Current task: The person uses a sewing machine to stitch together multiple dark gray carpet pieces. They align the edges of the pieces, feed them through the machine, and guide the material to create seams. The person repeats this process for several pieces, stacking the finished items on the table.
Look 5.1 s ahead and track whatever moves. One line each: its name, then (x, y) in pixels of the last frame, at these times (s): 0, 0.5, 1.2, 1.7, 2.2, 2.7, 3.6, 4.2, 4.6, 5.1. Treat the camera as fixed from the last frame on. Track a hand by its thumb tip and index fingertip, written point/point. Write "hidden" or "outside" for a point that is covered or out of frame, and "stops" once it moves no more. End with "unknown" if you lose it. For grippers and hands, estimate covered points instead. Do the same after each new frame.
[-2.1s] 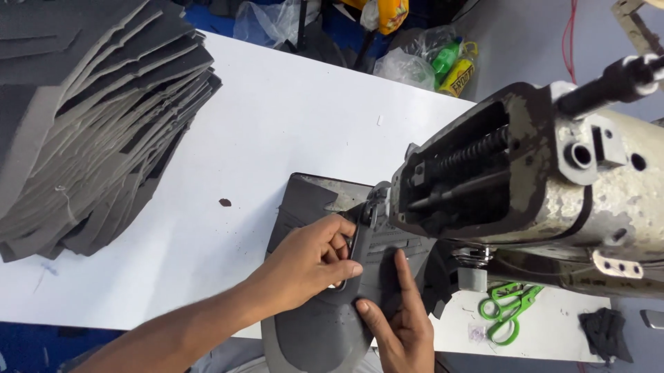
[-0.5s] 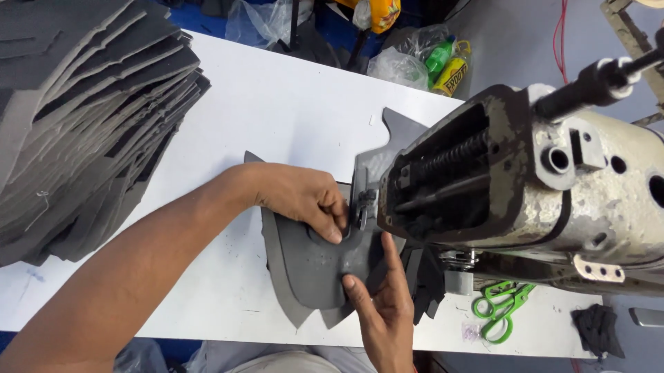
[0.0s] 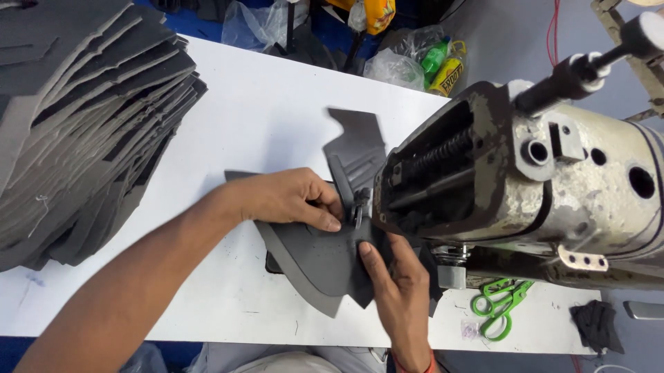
dark gray shoe-upper-shaped piece: (330, 243) (325, 202) (317, 212) (310, 257) (341, 252) (342, 228) (336, 187) (331, 176) (334, 184) (326, 208)
left hand: (335, 236)/(339, 237) (352, 242)/(341, 240) (344, 242)/(323, 243) (345, 236)/(321, 241) (343, 251)/(339, 237) (342, 275)/(348, 233) (351, 217)/(352, 200) (345, 205)/(347, 183) (342, 209)/(342, 192) (383, 344)/(383, 345)
right hand: (367, 249)/(383, 226) (409, 230)/(393, 207) (373, 275)/(391, 246) (372, 255)/(386, 227) (358, 324)/(378, 278) (379, 305)/(392, 260) (396, 246)/(404, 238) (423, 240)/(421, 234) (397, 296)/(406, 281) (463, 284)/(469, 274)

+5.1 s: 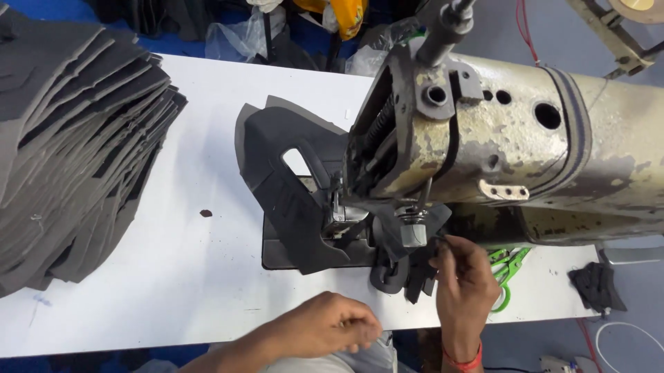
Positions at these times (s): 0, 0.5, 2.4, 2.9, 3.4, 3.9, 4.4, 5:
dark gray shoe-upper-shaped piece: (26, 67) (26, 67) outside (245, 340) (328, 263) (322, 239) (314, 251) (306, 257)
black U-shaped trim strip: (436, 254) (386, 319) (296, 332) hidden hidden hidden (464, 285) (341, 268)
left hand: (372, 315)/(374, 318) (387, 278)/(405, 281) outside (166, 342)/(162, 320) (308, 273)/(314, 252) (307, 219)/(313, 215) (319, 293)/(338, 270) (315, 276)/(323, 265)
right hand: (443, 250)/(448, 240) (434, 305)/(431, 297) (291, 359)/(286, 334) unknown

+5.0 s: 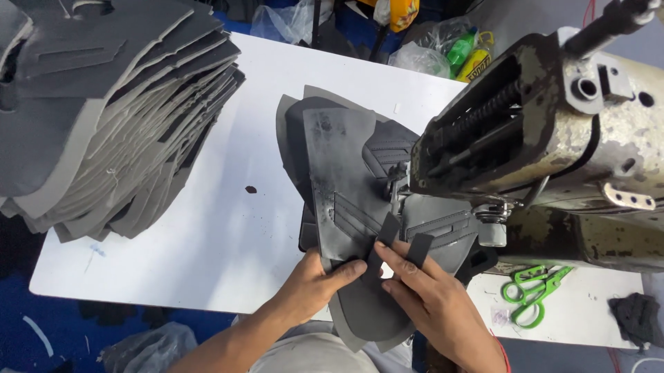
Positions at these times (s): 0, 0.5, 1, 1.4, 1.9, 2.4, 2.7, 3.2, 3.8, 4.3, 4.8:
dark gray shoe-upper-shaped piece: (384, 150) (384, 150) (384, 150) (384, 150) (384, 150) (384, 150) (384, 150) (384, 150) (384, 150) (367, 149) (343, 13)
dark gray shoe-upper-shaped piece: (365, 243) (370, 243) (373, 242) (372, 241) (375, 238) (370, 232) (364, 226) (367, 219) (370, 215) (375, 223) (374, 225)
black U-shaped trim strip: (394, 259) (396, 259) (397, 259) (396, 258) (398, 254) (395, 235) (394, 227) (391, 224) (393, 225) (401, 232) (399, 235)
left hand: (362, 265)/(368, 255) (374, 278)/(374, 260) (375, 275)/(374, 255) (376, 270)/(373, 252) (378, 265)/(376, 254) (374, 264)/(376, 253) (371, 263)/(375, 252) (375, 253)/(378, 243) (381, 241)/(383, 228) stops
right hand: (387, 288)/(379, 246) (441, 281)/(450, 255) (412, 286)/(421, 278) (412, 285)/(421, 277) (432, 288)/(441, 290) (390, 236)/(393, 229) (385, 234)/(385, 215) (385, 224)/(384, 203) (399, 208)/(405, 208) (372, 115)/(371, 112) (410, 45)/(432, 7)

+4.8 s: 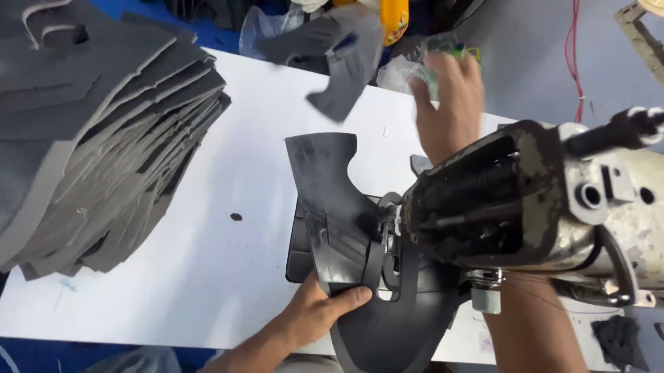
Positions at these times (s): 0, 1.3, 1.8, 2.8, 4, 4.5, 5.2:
dark gray shoe-upper-shaped piece: (363, 269) (367, 238) (368, 238) (379, 236) (368, 237) (370, 246) (368, 266)
black U-shaped trim strip: (389, 282) (388, 244) (384, 238) (394, 225) (390, 237) (386, 245) (388, 244)
left hand: (366, 292)/(369, 274) (379, 255)/(382, 244) (374, 257)/(349, 211) (394, 209)/(422, 177) (343, 207)/(366, 200) (379, 277)/(376, 272) (376, 232)/(371, 210)
right hand: (407, 89)/(431, 53) (404, 270)/(403, 244) (396, 270)/(399, 253) (401, 255)/(407, 242) (411, 279)/(411, 259) (404, 280)/(391, 254) (398, 278)/(398, 250)

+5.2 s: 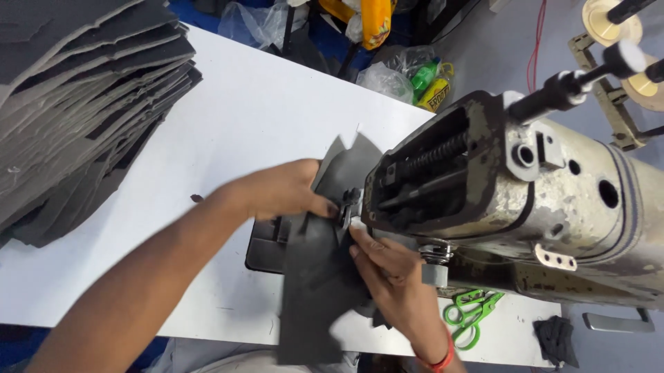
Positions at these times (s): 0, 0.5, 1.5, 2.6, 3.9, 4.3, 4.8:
dark gray shoe-upper-shaped piece: (327, 243) (323, 242) (311, 247) (321, 223) (321, 279) (312, 272) (314, 262)
black U-shaped trim strip: (348, 223) (347, 239) (333, 237) (344, 182) (322, 264) (320, 252) (320, 245)
left hand: (336, 211)/(335, 191) (333, 212)/(343, 154) (336, 235)/(332, 183) (324, 191)/(318, 158) (345, 227)/(332, 219) (341, 233)/(338, 198) (322, 238)/(295, 236)
right hand: (354, 255)/(356, 228) (347, 254)/(350, 229) (333, 265)/(342, 241) (360, 256)/(363, 232) (335, 285)/(370, 242) (332, 269)/(370, 227) (321, 287)/(365, 235)

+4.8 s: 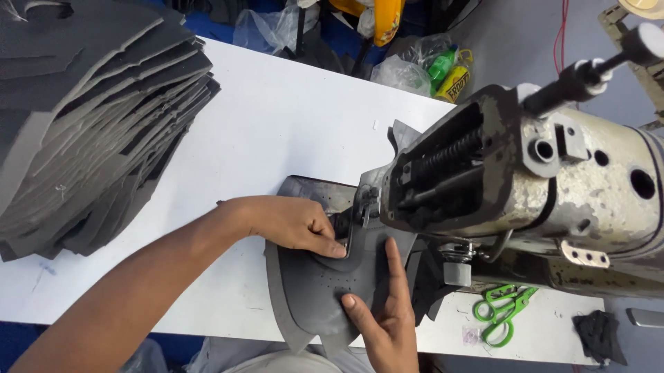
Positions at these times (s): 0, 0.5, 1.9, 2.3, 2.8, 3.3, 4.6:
dark gray shoe-upper-shaped piece: (337, 271) (336, 254) (327, 202) (326, 217) (323, 250) (340, 247) (350, 197)
black U-shaped trim strip: (342, 254) (341, 230) (342, 201) (346, 210) (345, 214) (333, 226) (353, 176)
left hand: (344, 247)/(317, 245) (339, 246)/(340, 242) (366, 224)/(345, 218) (356, 245)/(337, 242) (356, 239)/(331, 244) (344, 238)/(346, 235) (356, 218)/(360, 176)
right hand: (346, 297)/(387, 242) (351, 279)/(390, 233) (416, 246)/(423, 222) (375, 268)/(393, 237) (382, 260)/(383, 241) (363, 319)/(384, 275) (408, 237)/(411, 229)

